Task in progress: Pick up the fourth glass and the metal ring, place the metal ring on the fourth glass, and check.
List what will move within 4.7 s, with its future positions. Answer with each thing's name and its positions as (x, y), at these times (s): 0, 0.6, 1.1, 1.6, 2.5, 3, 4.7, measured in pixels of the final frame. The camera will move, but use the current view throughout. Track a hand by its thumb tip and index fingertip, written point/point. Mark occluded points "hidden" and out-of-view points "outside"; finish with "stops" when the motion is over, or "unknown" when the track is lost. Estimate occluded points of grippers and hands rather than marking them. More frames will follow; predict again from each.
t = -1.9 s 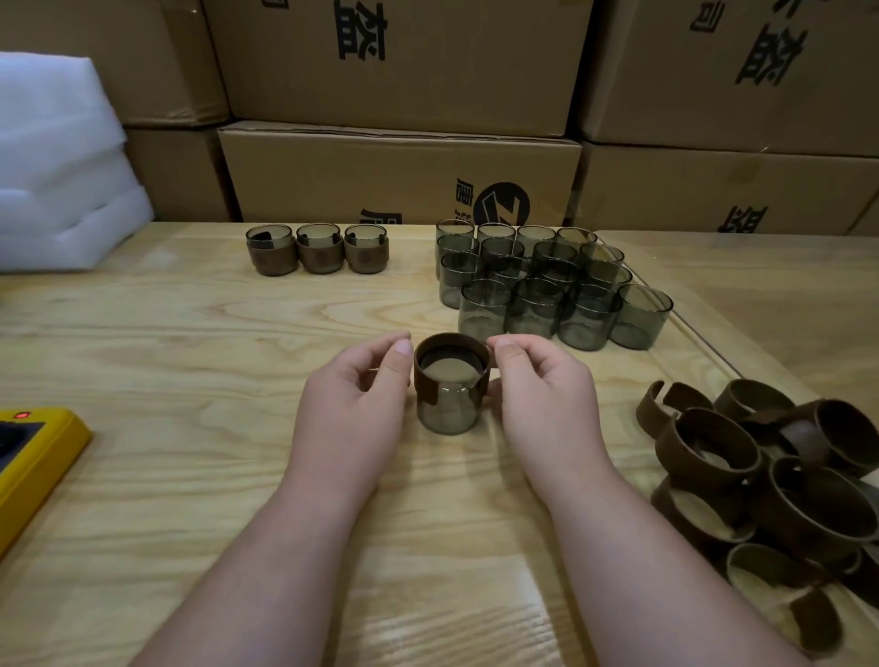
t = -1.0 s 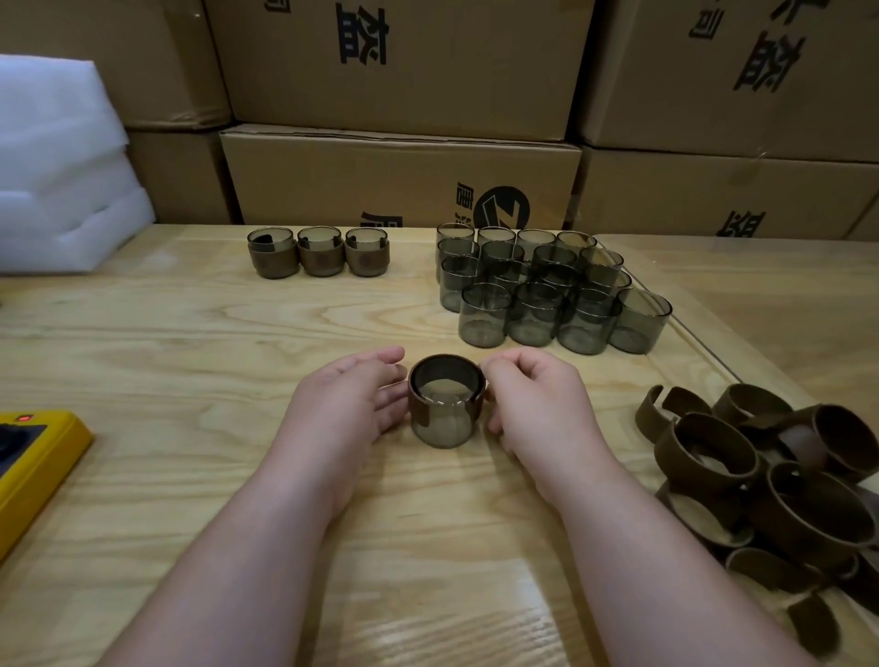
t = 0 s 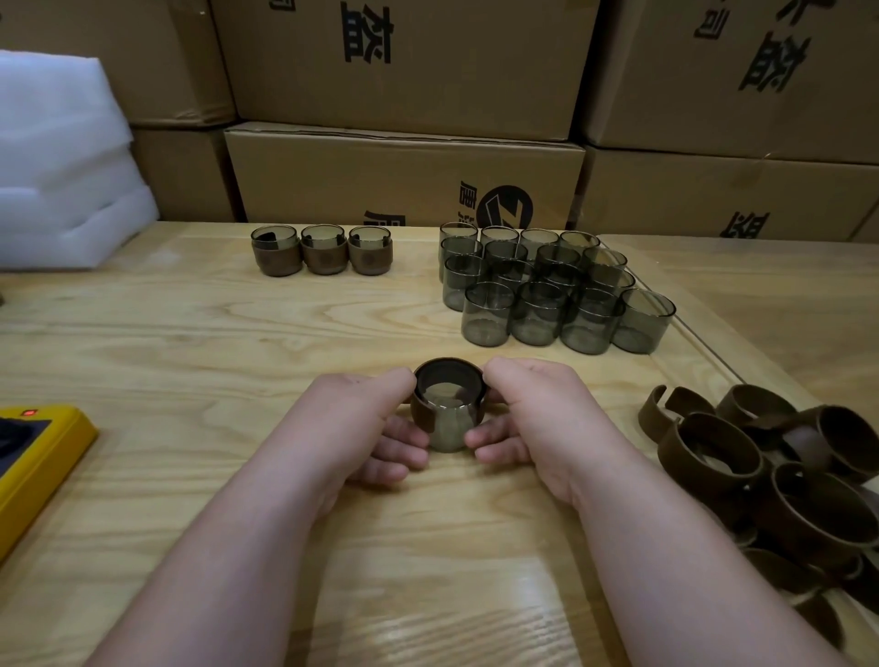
smoky gray glass cup: (448, 407) (448, 405) (456, 379) (453, 359) (453, 363) (452, 364) hidden
brown open metal ring: (448, 393) (448, 401) (456, 382) (452, 357) (453, 361) (452, 362) hidden
left hand: (414, 376)/(421, 398) (413, 385)/(421, 411) (418, 356)/(442, 367) (430, 372)/(419, 331) (437, 371)/(435, 321) (434, 369)/(432, 322) unknown
right hand: (477, 380)/(458, 391) (475, 380)/(456, 387) (484, 347)/(467, 348) (459, 361)/(479, 334) (450, 363)/(456, 330) (447, 363)/(457, 331) unknown

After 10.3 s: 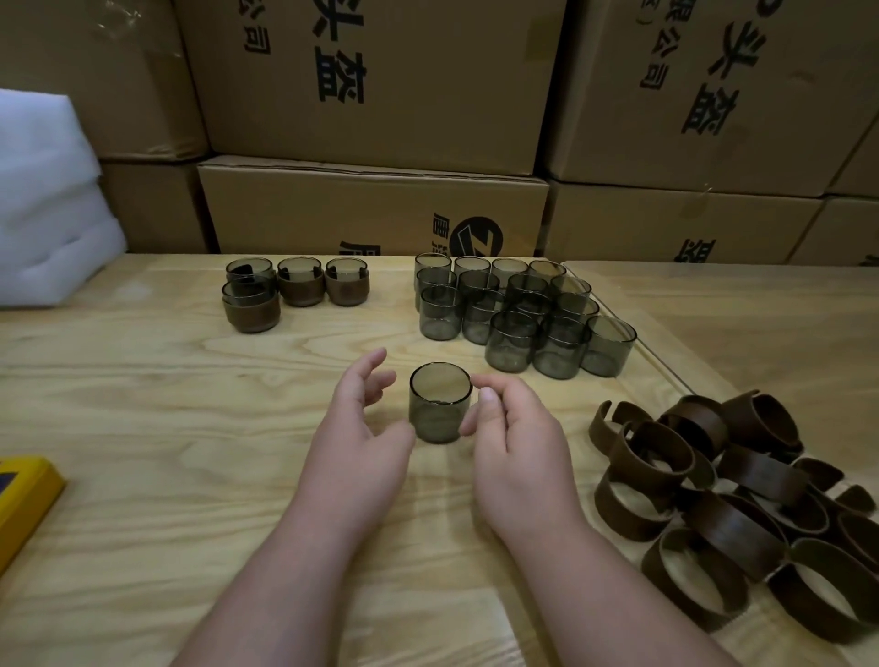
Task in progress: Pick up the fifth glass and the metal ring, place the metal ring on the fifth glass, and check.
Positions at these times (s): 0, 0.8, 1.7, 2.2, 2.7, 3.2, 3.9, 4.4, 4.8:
smoky gray glass cup: (439, 402) (421, 404) (422, 382) (421, 386) (412, 387) (435, 391) (413, 392) (430, 384) (436, 407)
left hand: (400, 424)/(392, 348) (445, 431)/(396, 364) (449, 424)/(410, 346) (453, 423)/(416, 345) (458, 420)/(425, 346) (466, 437)/(418, 361) (466, 438)/(414, 360) (458, 438)/(421, 338) (462, 453)/(444, 351)
right hand: (486, 391)/(462, 390) (490, 389)/(462, 403) (451, 381)/(436, 358) (446, 385)/(428, 362) (434, 388)/(416, 359) (460, 376)/(435, 360) (446, 384)/(418, 364) (459, 380)/(427, 344) (456, 394)/(416, 366)

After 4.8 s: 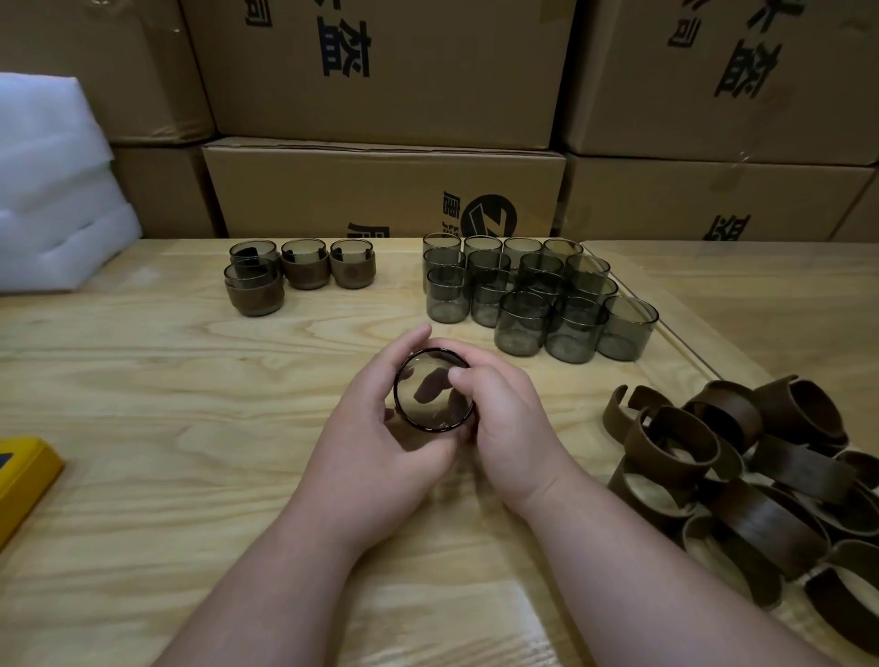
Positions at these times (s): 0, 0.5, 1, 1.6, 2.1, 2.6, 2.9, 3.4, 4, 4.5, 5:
smoky gray glass cup: (434, 391) (396, 390) (387, 388) (389, 383) (422, 395) (427, 394) (414, 382) (419, 379) (431, 394) (426, 381) (412, 375)
left hand: (462, 439)/(442, 330) (431, 413)/(408, 360) (413, 401)/(397, 347) (449, 405)/(401, 351) (457, 436)/(431, 353) (450, 440)/(423, 353) (446, 418)/(424, 349) (443, 412)/(431, 337) (462, 443)/(461, 345) (468, 422)/(433, 342) (457, 413)/(422, 336)
right hand: (455, 376)/(412, 346) (458, 348)/(415, 345) (454, 351)/(418, 348) (478, 351)/(423, 344) (437, 352)/(418, 368) (453, 356)/(418, 365) (458, 372)/(410, 367) (408, 393)/(418, 355) (450, 337)/(441, 364) (460, 360)/(427, 354) (445, 354)/(417, 355)

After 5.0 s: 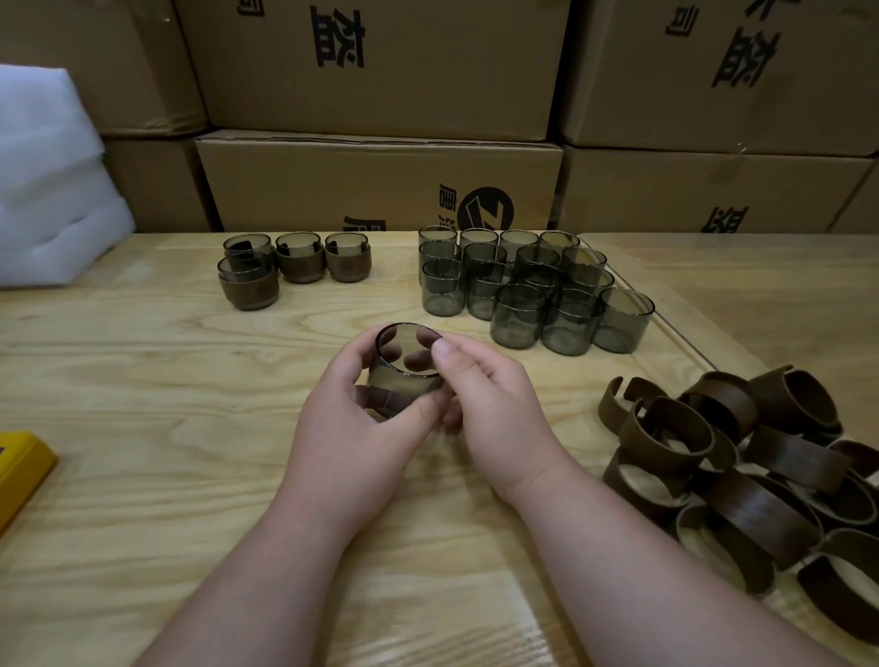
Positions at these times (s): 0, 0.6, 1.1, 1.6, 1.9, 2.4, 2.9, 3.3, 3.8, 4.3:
smoky gray glass cup: (405, 367) (429, 386) (431, 374) (434, 390) (428, 402) (453, 385) (422, 368) (420, 370) (411, 368) (419, 373)
left hand: (451, 404)/(416, 328) (463, 436)/(456, 333) (436, 423)/(439, 325) (449, 431)/(460, 342) (451, 440)/(465, 346) (478, 440)/(436, 322) (455, 416)/(404, 317) (451, 410)/(392, 306) (457, 405)/(405, 315) (429, 418)/(432, 339)
right hand: (439, 346)/(411, 346) (439, 329)/(441, 357) (382, 406)/(412, 338) (398, 376)/(427, 359) (417, 334)/(447, 371) (502, 312)/(466, 347) (453, 326)/(442, 333) (447, 334)/(427, 343) (438, 362)/(414, 338) (394, 386)/(420, 344)

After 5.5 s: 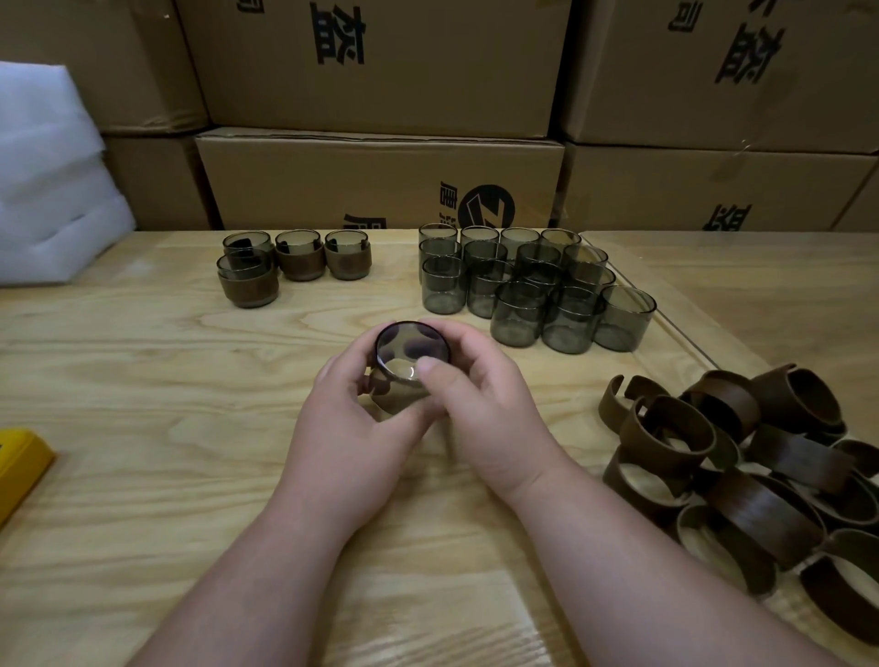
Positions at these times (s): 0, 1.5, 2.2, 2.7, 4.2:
smoky gray glass cup: (409, 364) (433, 382) (425, 375) (430, 396) (416, 373)
left hand: (446, 402)/(415, 322) (455, 434)/(446, 339) (456, 418)/(434, 331) (455, 437)/(462, 348) (416, 365)/(412, 328)
right hand: (423, 369)/(415, 329) (419, 352)/(440, 348) (434, 354)/(432, 332) (429, 349)/(434, 371) (456, 323)/(418, 358)

